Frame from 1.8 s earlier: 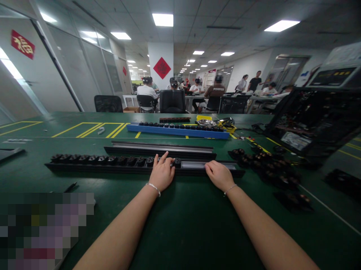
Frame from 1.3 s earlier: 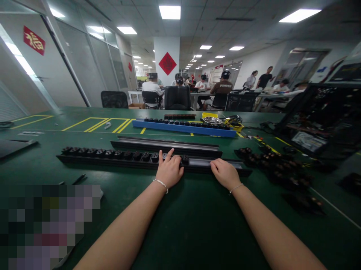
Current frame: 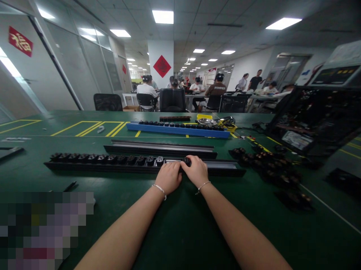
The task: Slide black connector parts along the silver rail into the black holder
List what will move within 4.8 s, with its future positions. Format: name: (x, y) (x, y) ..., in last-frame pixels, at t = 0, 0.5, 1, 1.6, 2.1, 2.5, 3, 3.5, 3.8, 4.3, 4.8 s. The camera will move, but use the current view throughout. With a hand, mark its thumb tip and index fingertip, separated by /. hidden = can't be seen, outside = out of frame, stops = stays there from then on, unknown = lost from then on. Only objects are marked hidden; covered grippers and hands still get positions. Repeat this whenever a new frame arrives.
black socket connector module: (187, 160) (188, 162) (188, 162) (191, 162) (192, 162) (193, 162) (196, 162) (197, 162) (198, 162) stops
right hand: (183, 163)/(186, 158) (186, 164)/(188, 161) (186, 164)/(189, 161) (189, 163)/(192, 163) (190, 163)/(193, 162) (192, 163)/(194, 162) (194, 164)/(197, 162) (195, 163)/(197, 162) (196, 163)/(198, 162) stops

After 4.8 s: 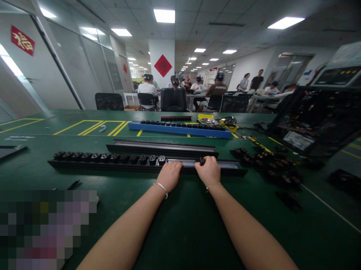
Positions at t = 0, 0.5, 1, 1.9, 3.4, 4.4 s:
black socket connector module: (202, 160) (204, 161) (204, 161) (206, 161) (214, 161) (223, 161)
right hand: (199, 162)/(202, 161) (200, 163)/(203, 162) (201, 162)/(204, 161) (203, 163)/(206, 162) (212, 163)/(214, 162) (220, 163)/(222, 162)

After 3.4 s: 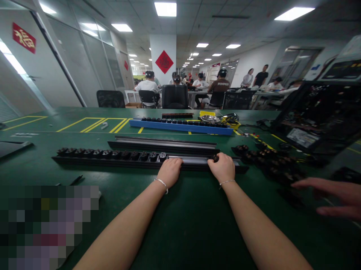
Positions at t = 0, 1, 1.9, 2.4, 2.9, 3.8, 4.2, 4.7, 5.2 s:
black socket connector module: (215, 158) (224, 158) (226, 159) (229, 159) (237, 160) (249, 160) (261, 162) hidden hidden
left hand: (180, 166)/(183, 163) (180, 166)/(183, 163) (180, 166)/(183, 163) (180, 166)/(183, 163) (180, 166)/(183, 163) (180, 166)/(183, 163) (180, 166)/(183, 163) (179, 163)/(181, 160) (165, 159)/(164, 152)
right hand: (213, 160)/(215, 159) (221, 160)/(224, 159) (221, 159)/(226, 159) (225, 159)/(230, 159) (232, 159)/(236, 159) (242, 160)/(248, 160) (254, 162)/(263, 163) unknown

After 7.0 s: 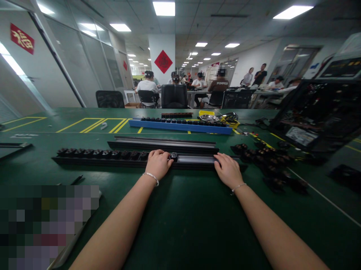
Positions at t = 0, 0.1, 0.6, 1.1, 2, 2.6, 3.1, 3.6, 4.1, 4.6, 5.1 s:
black socket connector module: (174, 157) (175, 157) (177, 157) (179, 158) (182, 158) (184, 157) (187, 157) (190, 157) (191, 157) (195, 156) (198, 157)
left hand: (172, 160)/(169, 157) (173, 160)/(170, 157) (175, 161)/(174, 159) (176, 162)/(175, 159) (177, 166)/(178, 158) stops
right hand: (217, 162)/(214, 156) (216, 162)/(214, 156) (216, 162)/(214, 156) (216, 162)/(214, 156) (212, 162)/(209, 156) (193, 159)/(192, 153) (184, 159)/(187, 155) (186, 159)/(188, 156) (188, 158)/(190, 156) (192, 159)/(195, 157) (196, 159)/(199, 157)

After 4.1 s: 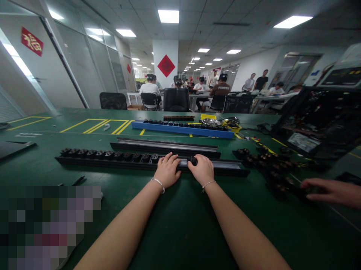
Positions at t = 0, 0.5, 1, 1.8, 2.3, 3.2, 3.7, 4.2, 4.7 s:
black socket connector module: (193, 160) (197, 160) (200, 161) (206, 161) (208, 161) (213, 161) (216, 161) (218, 161) (220, 161)
right hand: (190, 162)/(192, 159) (194, 162)/(197, 160) (198, 162)/(201, 161) (203, 163)/(206, 161) (205, 163)/(208, 161) (210, 163)/(213, 161) (212, 163)/(215, 161) (214, 163)/(218, 161) (216, 163)/(220, 161)

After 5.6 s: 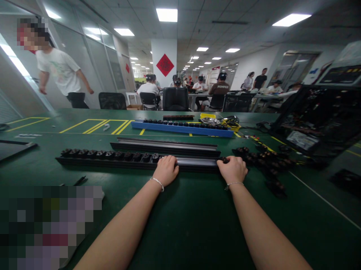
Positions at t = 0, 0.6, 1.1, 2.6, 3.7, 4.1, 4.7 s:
black socket connector module: (225, 160) (231, 160) (234, 160) (248, 161) (258, 167) (259, 168) (256, 164)
right hand: (221, 161)/(225, 160) (227, 161)/(231, 160) (230, 161)/(234, 160) (242, 162)/(248, 161) (252, 167)/(258, 167) (253, 169)/(263, 170) (251, 163)/(257, 164)

